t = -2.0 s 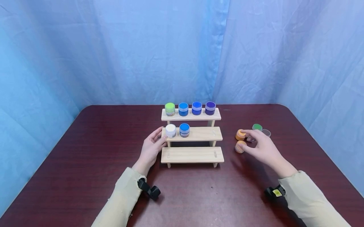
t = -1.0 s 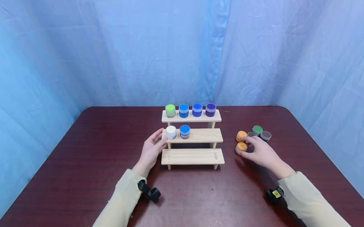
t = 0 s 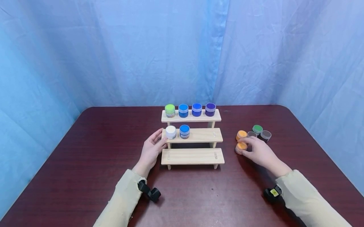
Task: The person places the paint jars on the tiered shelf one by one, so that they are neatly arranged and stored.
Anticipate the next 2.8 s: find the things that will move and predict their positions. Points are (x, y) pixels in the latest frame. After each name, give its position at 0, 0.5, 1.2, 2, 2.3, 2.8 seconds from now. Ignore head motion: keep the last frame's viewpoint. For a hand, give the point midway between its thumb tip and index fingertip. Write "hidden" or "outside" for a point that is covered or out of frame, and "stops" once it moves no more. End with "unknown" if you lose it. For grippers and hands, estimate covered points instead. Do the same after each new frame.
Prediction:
light orange paint jar: (241, 148) (240, 149) (239, 146) (236, 140) (232, 136) (225, 133)
right hand: (241, 146) (240, 147) (240, 144) (236, 139) (232, 135) (225, 131)

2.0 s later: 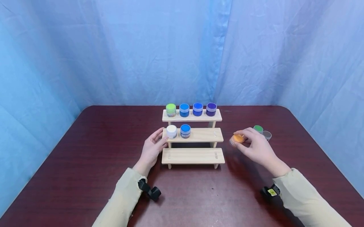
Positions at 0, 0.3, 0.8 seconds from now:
light orange paint jar: (237, 140) (233, 136) (225, 133)
right hand: (237, 139) (233, 135) (226, 131)

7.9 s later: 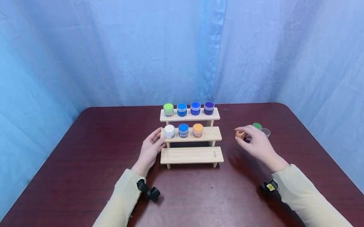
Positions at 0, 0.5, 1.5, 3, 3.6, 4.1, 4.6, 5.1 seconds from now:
right hand: (238, 134) (250, 132) (263, 130) (263, 132) (263, 134) (267, 132) (267, 131) (262, 130)

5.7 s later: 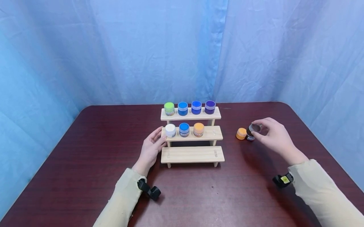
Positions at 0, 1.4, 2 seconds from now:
dark brown paint jar: (254, 130) (226, 124) hidden
right hand: (255, 129) (227, 124) unknown

